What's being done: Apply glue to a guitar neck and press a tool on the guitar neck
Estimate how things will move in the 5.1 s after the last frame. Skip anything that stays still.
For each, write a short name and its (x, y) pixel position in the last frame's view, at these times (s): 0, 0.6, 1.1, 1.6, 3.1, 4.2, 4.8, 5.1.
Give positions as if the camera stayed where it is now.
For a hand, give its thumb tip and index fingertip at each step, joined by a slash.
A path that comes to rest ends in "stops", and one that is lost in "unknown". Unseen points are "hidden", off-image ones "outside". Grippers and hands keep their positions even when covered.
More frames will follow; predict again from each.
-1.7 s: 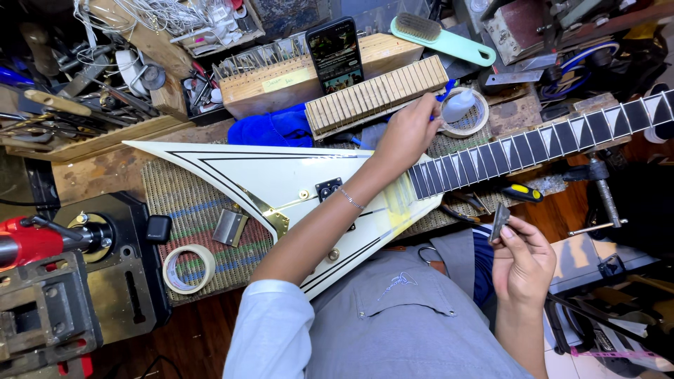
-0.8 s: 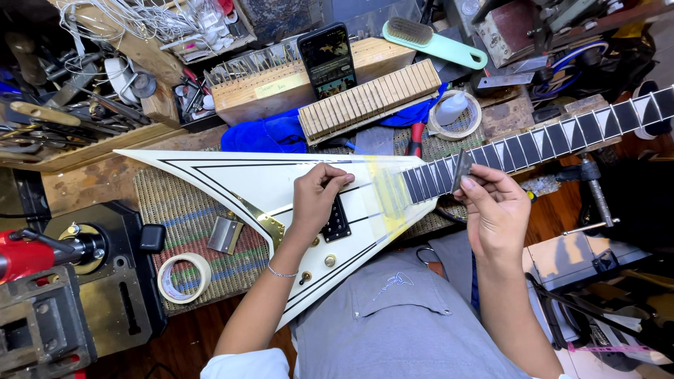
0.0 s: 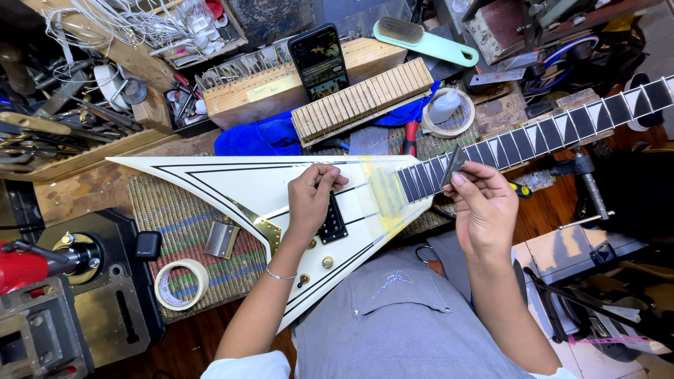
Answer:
flat dark metal plate (fret rocker): (454, 166) (470, 161) (470, 208) (469, 213) (500, 232) (465, 255) (468, 264) (468, 265)
left hand: (337, 168)/(341, 176) (332, 163)/(334, 189) (336, 169)/(339, 169) (337, 178)/(340, 175) (340, 174)/(343, 172) (335, 168)/(337, 180) (335, 167)/(335, 191) (342, 170)/(334, 191)
right hand: (457, 178)/(465, 165) (465, 173)/(474, 167) (474, 204)/(478, 213) (467, 213)/(470, 223) (503, 251)/(508, 234) (473, 267)/(479, 237) (476, 277)/(480, 246) (475, 277)/(479, 247)

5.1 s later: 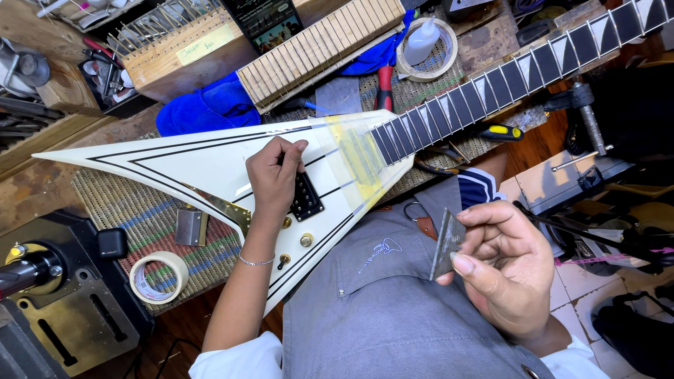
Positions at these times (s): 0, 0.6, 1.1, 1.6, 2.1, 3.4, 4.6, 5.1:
flat dark metal plate (fret rocker): (448, 244) outside hidden hidden hidden hidden hidden hidden
metal block tool with brass edge: (191, 226) (191, 226) (191, 226) (191, 226) (191, 226) (191, 226) (187, 232) (166, 249)
left hand: (301, 141)/(296, 165) (300, 139)/(304, 137) (290, 150)/(296, 148) (285, 153)/(296, 154) (297, 145)/(296, 141) (304, 146)/(306, 153) (202, 236)/(159, 227) (182, 244)/(156, 240)
right hand: (456, 258)/(460, 221) outside (560, 118)/(571, 106) (545, 115)/(547, 110) (563, 131)/(574, 126) (439, 167)/(439, 157) (427, 167)/(437, 146) (438, 173)/(452, 152)

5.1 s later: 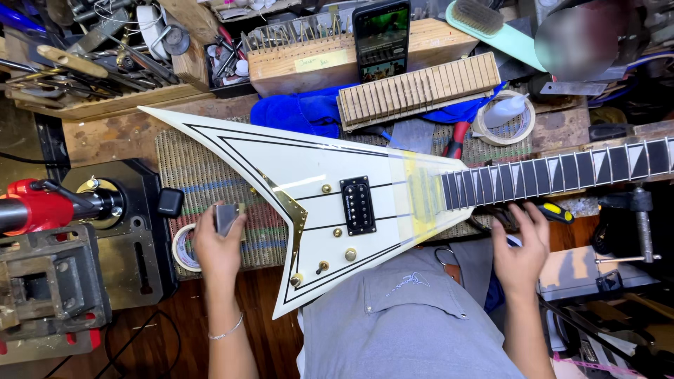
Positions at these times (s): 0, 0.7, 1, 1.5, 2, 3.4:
metal block tool with brass edge: (226, 218) (435, 261) (460, 280) (529, 200) (519, 182) (508, 177)
left hand: (243, 218)/(221, 207) (445, 288)/(447, 232) (472, 281)/(468, 236) (456, 226)/(451, 221) (449, 221)/(446, 219) (433, 211)/(434, 209)
right hand: (491, 226)/(511, 210) (443, 275)/(439, 255) (461, 274)/(456, 249) (533, 190)/(522, 178) (518, 173)/(518, 160) (506, 162)/(514, 165)

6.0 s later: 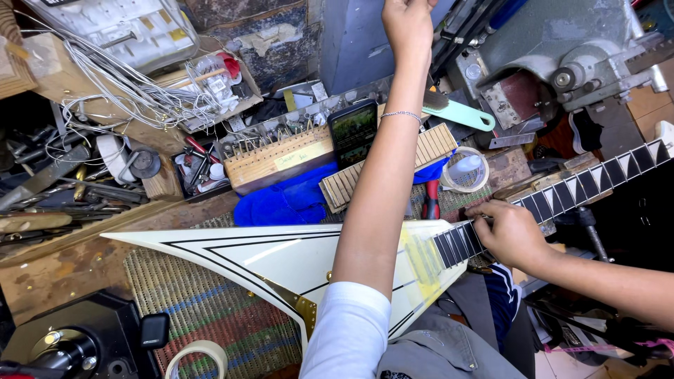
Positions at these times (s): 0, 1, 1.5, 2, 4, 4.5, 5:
right hand: (479, 218)/(469, 215) (480, 222)/(469, 217) (477, 220)/(465, 215) (472, 219)/(472, 206) (492, 217)/(476, 219) (487, 202)/(484, 219) (483, 207)/(478, 212)

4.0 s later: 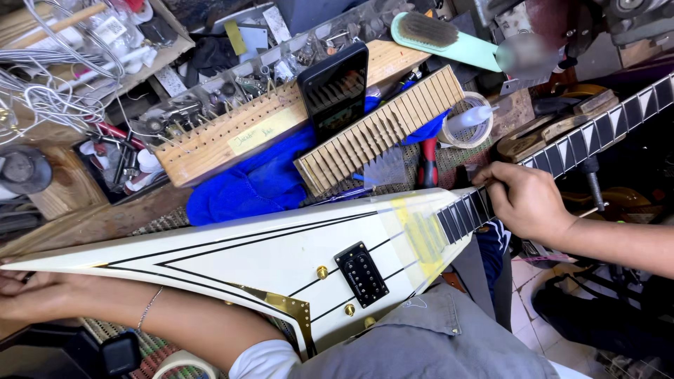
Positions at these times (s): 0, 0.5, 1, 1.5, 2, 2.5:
right hand: (499, 184)/(479, 185) (495, 168)/(487, 185) (489, 174)/(481, 178) (491, 188)/(478, 179) (499, 189)/(480, 179) (497, 187)/(475, 182)

